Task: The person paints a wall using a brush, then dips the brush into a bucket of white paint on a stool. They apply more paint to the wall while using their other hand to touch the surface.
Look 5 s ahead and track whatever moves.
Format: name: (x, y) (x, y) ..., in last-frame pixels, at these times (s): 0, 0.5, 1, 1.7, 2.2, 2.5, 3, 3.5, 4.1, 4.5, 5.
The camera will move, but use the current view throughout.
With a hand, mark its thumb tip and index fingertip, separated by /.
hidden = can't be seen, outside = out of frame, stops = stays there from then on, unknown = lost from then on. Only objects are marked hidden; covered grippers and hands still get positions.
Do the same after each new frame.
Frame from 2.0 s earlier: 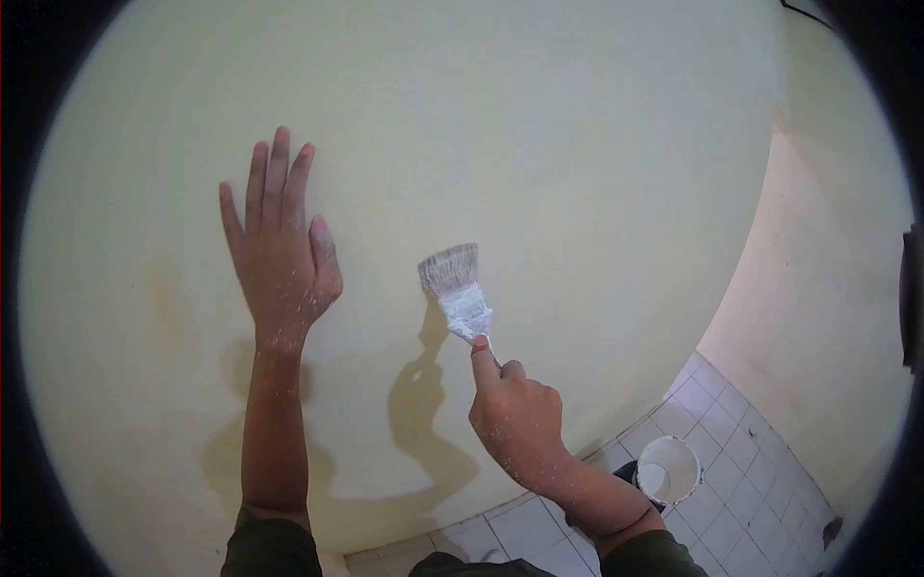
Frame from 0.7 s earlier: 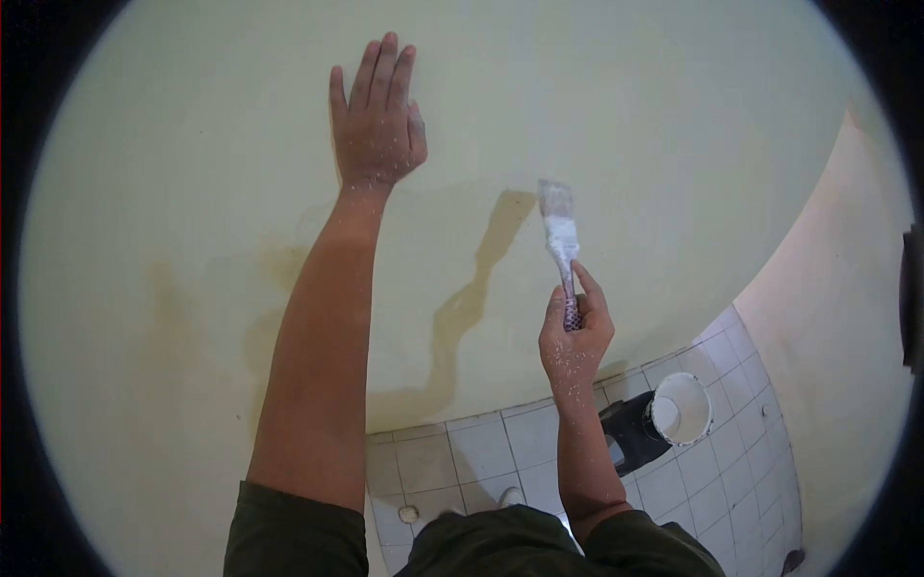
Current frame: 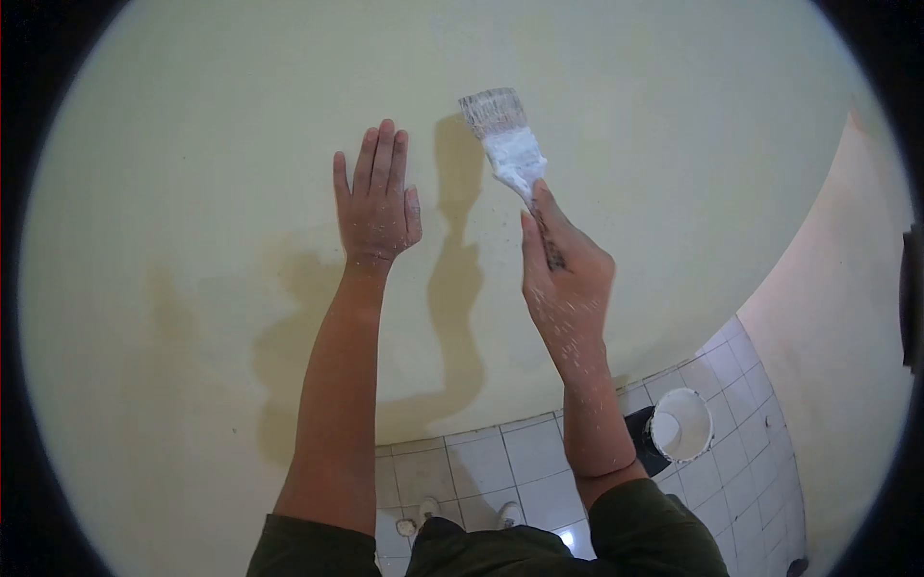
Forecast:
paint-covered paintbrush: (514, 157) (503, 347) (501, 213) (495, 297) (452, 128) outside (456, 94) (492, 301) (505, 301) (465, 95) (475, 190)
left hand: (405, 183)/(399, 126) (403, 192)/(397, 139) (403, 193)/(396, 142) (400, 198)/(392, 146) (397, 201)/(387, 150) stops
right hand: (523, 224)/(540, 170) (510, 374)/(508, 351) (507, 283)/(507, 234) (512, 315)/(509, 305) (483, 160)/(482, 157) (459, 18)/(459, 20) (474, 168)/(479, 115) (498, 343)/(503, 318) (514, 319)/(524, 297) (494, 133)/(499, 123) (484, 241)/(490, 215)

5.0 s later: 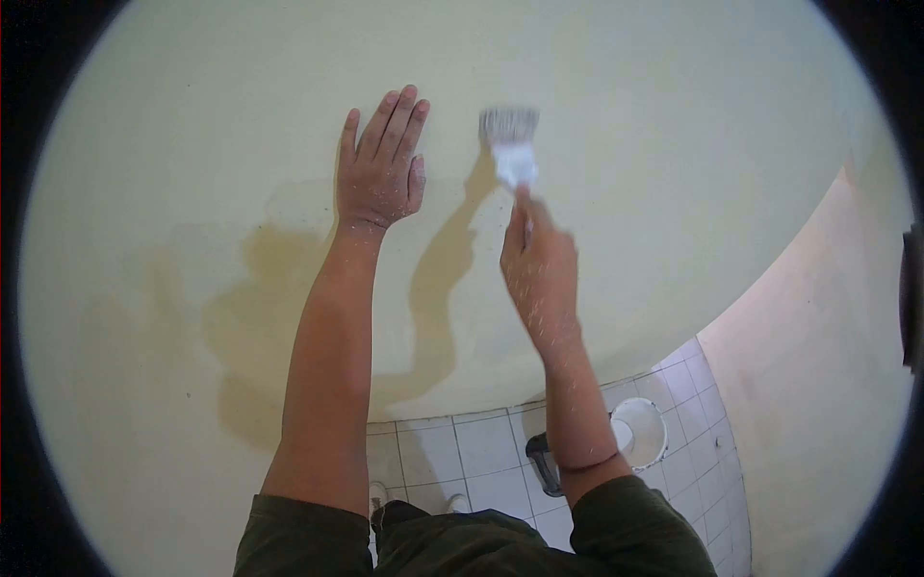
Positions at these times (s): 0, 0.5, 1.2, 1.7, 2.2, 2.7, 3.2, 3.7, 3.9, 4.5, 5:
paint-covered paintbrush: (514, 159) (481, 339) outside hidden hidden outside hidden hidden hidden hidden hidden
left hand: (412, 157)/(423, 101) (410, 159)/(422, 104) (413, 166)/(424, 109) outside outside stops
right hand: (516, 214)/(523, 189) (488, 355)/(489, 359) (583, 12)/outside unknown

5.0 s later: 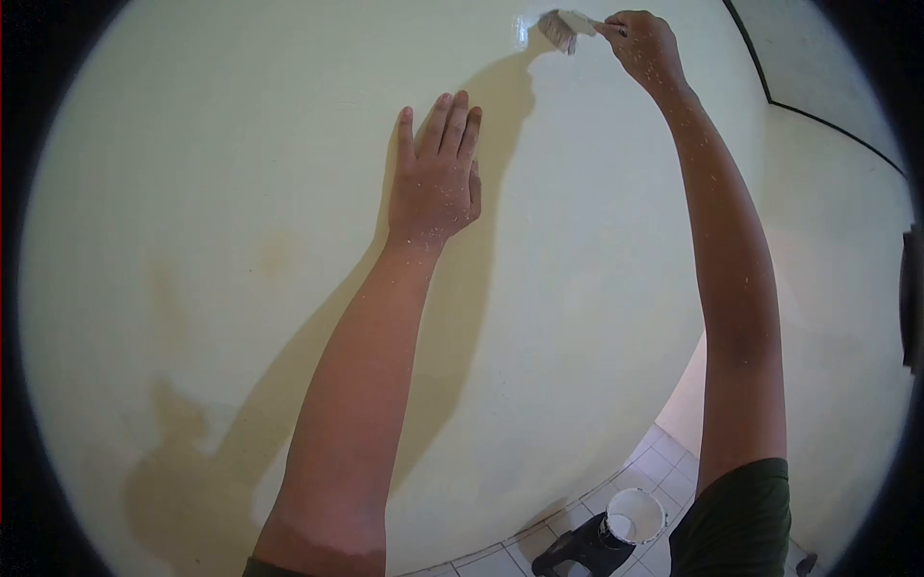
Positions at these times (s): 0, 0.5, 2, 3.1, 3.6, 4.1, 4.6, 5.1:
paint-covered paintbrush: (575, 25) (584, 18) (545, 10) (530, 152) (537, 268) (566, 95) (567, 10) (578, 52)
right hand: (601, 25)/(610, 32) (593, 21)/(599, 22) outside/(577, 4) (571, 152)/(583, 146) (572, 254)/(577, 241) (597, 101)/(618, 103) (591, 11)/(608, 23) (604, 54)/(626, 57)

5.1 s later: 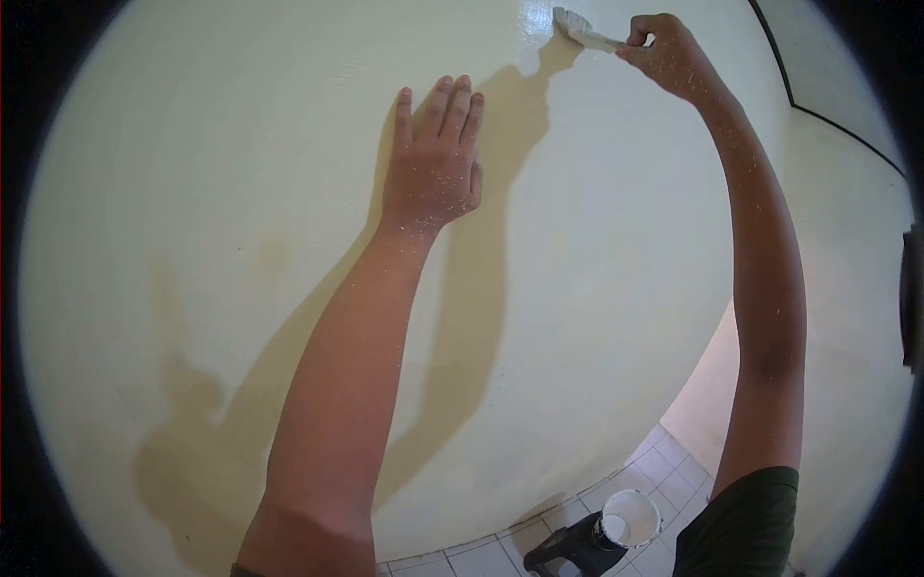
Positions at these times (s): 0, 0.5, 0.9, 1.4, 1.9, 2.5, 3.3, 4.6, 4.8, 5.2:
paint-covered paintbrush: (591, 38) (600, 121) (577, 13) (575, 21) (558, 22) (560, 27) (528, 314) outside outside outside
left hand: (465, 150)/(475, 96) (468, 149)/(476, 97) (464, 150)/(473, 97) (465, 151)/(474, 96) (466, 150)/(470, 97) (469, 148)/(470, 96) (478, 153)/(476, 106) outside outside outside
right hand: (618, 40)/(641, 44) (631, 109)/(652, 102) outside (612, 26)/(635, 27) (596, 6)/(614, 7) (585, 35)/(601, 36) (552, 352)/(553, 348) outside outside outside

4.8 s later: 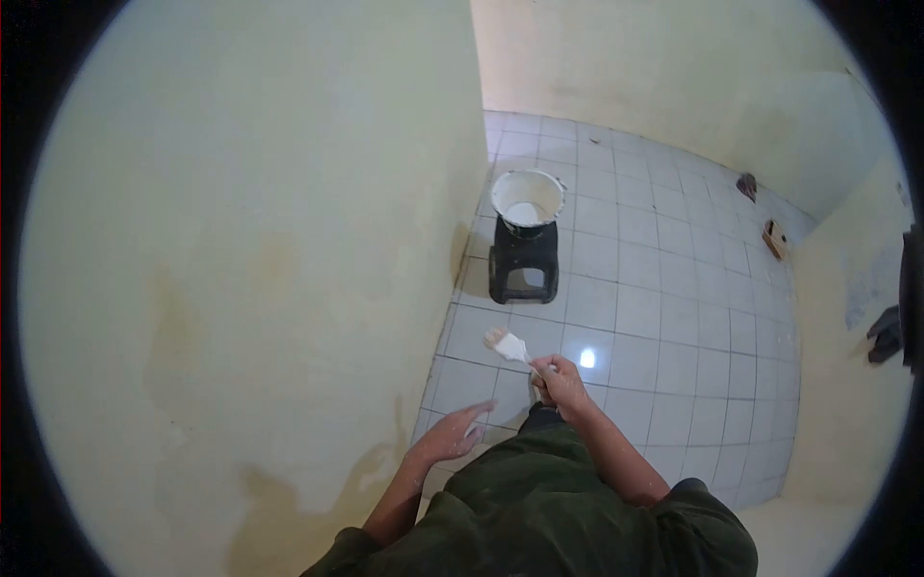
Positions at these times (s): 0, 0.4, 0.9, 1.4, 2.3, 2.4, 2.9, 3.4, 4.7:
paint-covered paintbrush: (511, 348) (556, 275) (572, 234) (559, 226) (556, 192) (557, 189) (543, 180) (533, 206) (541, 187)
left hand: (480, 429)/(494, 402) (555, 362)/(557, 316) (598, 292)/(601, 260) (557, 273)/(567, 258) (516, 217)/(521, 206) (517, 208)/(519, 200) (527, 176)/(526, 171) (528, 182)/(524, 176) (529, 192)/(523, 190)
right hand: (535, 360)/(534, 367) (584, 299)/(574, 302) (600, 257)/(592, 261) (573, 244)/(568, 242) (548, 187)/(550, 192) (549, 186)/(549, 186) (539, 171)/(547, 178) (532, 202)/(537, 206) (553, 187)/(555, 196)

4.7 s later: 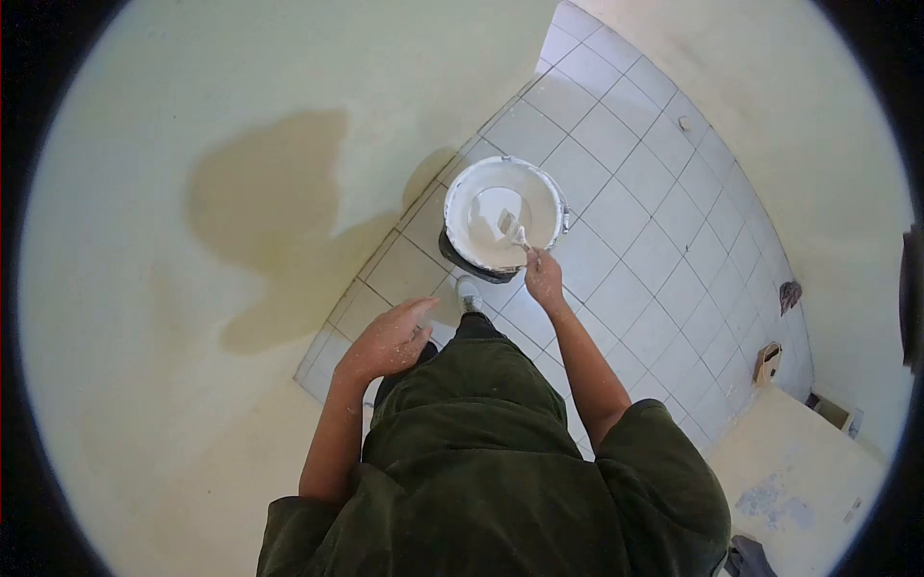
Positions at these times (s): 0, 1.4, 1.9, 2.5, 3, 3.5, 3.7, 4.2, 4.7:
paint-covered paintbrush: (515, 234) (525, 263) (528, 254) (529, 265) (402, 318) (327, 413) (289, 426) (178, 425) (146, 366)
right hand: (531, 250)/(528, 258) (521, 284)/(525, 294) (523, 286)/(525, 298) (529, 285)/(531, 304) (426, 359)/(419, 359) (356, 434)/(358, 432) (321, 443)/(330, 444) (198, 438)/(219, 444) (158, 386)/(182, 381)

